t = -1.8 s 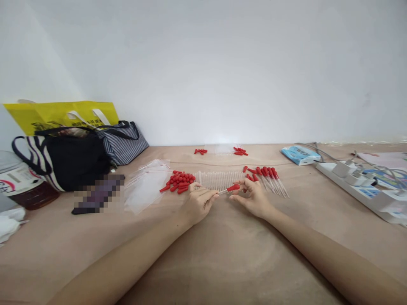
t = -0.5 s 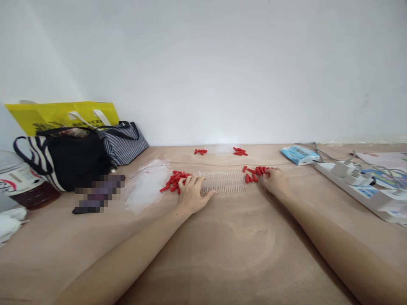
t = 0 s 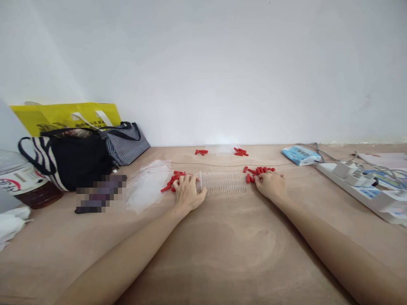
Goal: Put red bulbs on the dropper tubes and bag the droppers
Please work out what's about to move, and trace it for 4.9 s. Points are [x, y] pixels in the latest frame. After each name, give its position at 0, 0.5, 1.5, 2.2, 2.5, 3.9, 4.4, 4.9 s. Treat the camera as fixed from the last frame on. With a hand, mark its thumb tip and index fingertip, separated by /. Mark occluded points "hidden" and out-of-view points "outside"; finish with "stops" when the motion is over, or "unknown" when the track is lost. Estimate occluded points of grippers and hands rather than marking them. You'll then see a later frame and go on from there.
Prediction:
red rubber bulb: [256, 178] [232, 193] [232, 191] [232, 193] [232, 195] [235, 197] [234, 200] [233, 195]
clear dropper tube: [201, 181] [200, 180] [218, 191] [219, 193] [220, 194] [222, 196] [222, 199] [221, 195]
left hand: [202, 188]/[199, 182] [203, 176]/[197, 177] [216, 191]/[219, 192] [218, 193]/[221, 194] [219, 194]/[222, 195] [216, 196]/[217, 199] stops
right hand: [257, 177]/[258, 183] [238, 195]/[235, 194] [234, 194]/[229, 194] [231, 197]/[227, 196] [231, 198]/[227, 197] [231, 200]/[230, 199] [229, 203]/[229, 202] [229, 198]/[230, 197]

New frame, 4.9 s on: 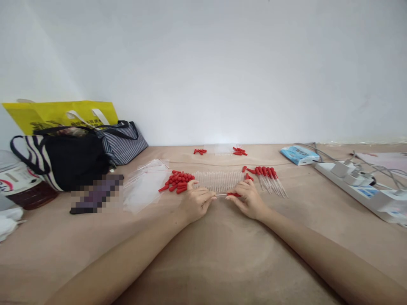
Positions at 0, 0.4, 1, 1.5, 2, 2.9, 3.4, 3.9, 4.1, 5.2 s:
red rubber bulb: [232, 195] [234, 181] [263, 169] hidden hidden hidden hidden hidden hidden hidden
clear dropper tube: [220, 195] [223, 191] [267, 182] hidden hidden hidden hidden hidden hidden hidden
red rubber bulb: [247, 178] [247, 178] [247, 178] [247, 179] [247, 176] [234, 189] [235, 189] [234, 189] [234, 189] [233, 192]
clear dropper tube: hidden hidden hidden hidden hidden hidden [200, 182] [201, 202] [201, 197] [217, 190]
left hand: [215, 196]/[216, 199] [219, 198]/[221, 196] [212, 192]/[205, 184] [207, 192]/[198, 182] [202, 184]/[197, 177] [204, 178]/[198, 174] [205, 178]/[200, 175] [204, 178]/[197, 180] [208, 199]/[195, 199] [209, 190]/[219, 190]
right hand: [228, 198]/[228, 197] [227, 187]/[226, 185] [262, 172]/[265, 171] [250, 177]/[251, 179] [252, 176]/[253, 178] [235, 191]/[236, 193] [235, 191]/[237, 194] [235, 191]/[236, 193] [236, 191]/[236, 193] [233, 193]/[226, 191]

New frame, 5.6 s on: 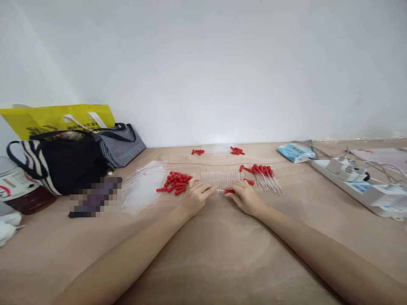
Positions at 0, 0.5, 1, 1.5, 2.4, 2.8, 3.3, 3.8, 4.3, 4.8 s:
red rubber bulb: [230, 191] [229, 194] [228, 195] [230, 183] [270, 170] [268, 171] hidden hidden hidden hidden
clear dropper tube: [216, 191] [217, 193] [217, 196] [219, 189] [275, 182] hidden hidden hidden hidden hidden
red rubber bulb: [249, 181] [249, 181] [249, 181] [249, 181] [249, 181] [249, 181] [241, 175] [210, 189] [210, 192] [211, 188]
clear dropper tube: hidden hidden hidden hidden hidden hidden hidden hidden [245, 179] [227, 183]
left hand: [206, 190]/[217, 190] [208, 193]/[218, 193] [211, 195]/[219, 196] [215, 192]/[216, 194] [215, 194]/[217, 198] [215, 195]/[216, 198] [216, 193]/[219, 191] [213, 191]/[212, 195] [215, 195]/[214, 191] [212, 190]/[214, 187]
right hand: [226, 194]/[225, 194] [226, 198]/[226, 198] [223, 199]/[223, 198] [225, 192]/[226, 186] [264, 172]/[267, 170] [260, 172]/[262, 171] [239, 181]/[240, 182] [238, 178]/[241, 180] [250, 179]/[254, 182] [233, 187]/[226, 183]

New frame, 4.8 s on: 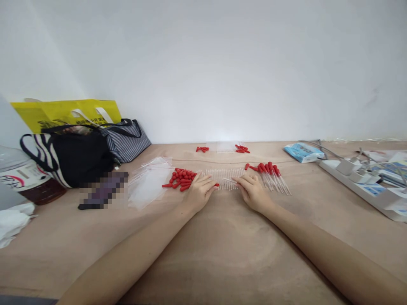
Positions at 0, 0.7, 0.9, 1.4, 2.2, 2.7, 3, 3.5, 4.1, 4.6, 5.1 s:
red rubber bulb: [216, 185] [215, 186] [216, 188] [218, 192] [215, 191] [237, 167] [253, 171] hidden hidden hidden hidden
clear dropper tube: [232, 180] [227, 188] [228, 190] [228, 192] [229, 191] [248, 176] [259, 182] hidden hidden hidden hidden
red rubber bulb: [253, 168] [253, 168] [253, 168] [253, 168] [253, 168] hidden hidden hidden [252, 165] [232, 195] [231, 195]
left hand: [217, 187]/[219, 185] [216, 187]/[219, 188] [217, 188]/[219, 191] [220, 193]/[221, 195] [220, 193]/[220, 193] [216, 190]/[216, 177] [215, 190]/[216, 186] [216, 191]/[208, 180] [212, 192]/[202, 183] [204, 190]/[200, 192] [200, 188]/[200, 187]
right hand: [238, 185]/[231, 180] [234, 191]/[226, 190] [237, 191]/[227, 191] [236, 192]/[228, 194] [232, 192]/[227, 191] [250, 181]/[248, 181] [259, 182]/[257, 179] [258, 168]/[256, 169] [252, 168]/[251, 168] [237, 197]/[233, 195] [236, 196]/[230, 195]

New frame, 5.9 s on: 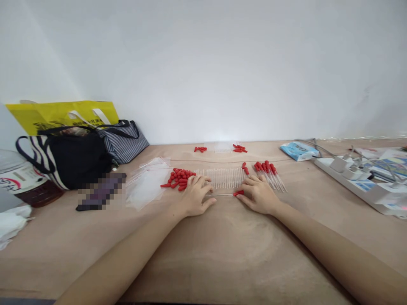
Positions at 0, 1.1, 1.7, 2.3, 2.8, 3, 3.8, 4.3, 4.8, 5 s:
red rubber bulb: [238, 193] [235, 193] [234, 194] [234, 196] [233, 194] [236, 190] [236, 176] [255, 157] [252, 167] hidden
clear dropper tube: [220, 195] [222, 192] [222, 194] [222, 196] [221, 194] [223, 191] [225, 186] [258, 174] [257, 180] hidden
left hand: [214, 199]/[213, 196] [219, 191]/[221, 194] [215, 191]/[223, 194] [219, 195]/[224, 197] [220, 194]/[224, 196] [221, 192]/[222, 191] [221, 189]/[220, 199] [214, 188]/[213, 181] [211, 187]/[210, 183] [211, 187]/[206, 175]
right hand: [239, 196]/[237, 194] [235, 195]/[230, 195] [233, 197]/[227, 195] [230, 200]/[227, 198] [227, 197]/[226, 197] [231, 194]/[231, 193] [229, 189]/[229, 182] [251, 163]/[254, 162] [250, 166]/[252, 169] [245, 163]/[247, 164]

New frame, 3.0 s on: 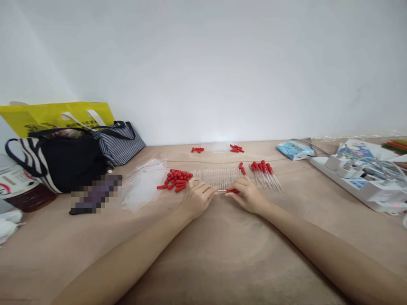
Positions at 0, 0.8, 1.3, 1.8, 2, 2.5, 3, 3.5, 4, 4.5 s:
red rubber bulb: [232, 191] [232, 177] [252, 158] [249, 167] hidden hidden hidden hidden hidden hidden
clear dropper tube: [219, 191] [221, 187] [255, 174] [254, 180] hidden hidden hidden hidden hidden hidden
red rubber bulb: hidden hidden hidden hidden hidden [245, 160] [239, 182] [232, 189] [227, 193] [227, 196]
clear dropper tube: hidden hidden hidden hidden hidden hidden [204, 177] [208, 177] [215, 194] [217, 196]
left hand: [217, 192]/[219, 192] [218, 190]/[217, 200] [210, 189]/[210, 182] [208, 188]/[207, 184] [208, 187]/[203, 176] [207, 186]/[201, 182] [205, 175]/[201, 177] [211, 174]/[211, 178] [212, 195]/[219, 193] [213, 196]/[220, 196]
right hand: [227, 194]/[228, 194] [226, 190]/[225, 182] [247, 163]/[250, 162] [247, 166]/[249, 169] [242, 163]/[244, 164] [242, 161]/[244, 162] [238, 184]/[236, 183] [234, 191]/[227, 190] [228, 196]/[223, 192] [226, 199]/[222, 199]

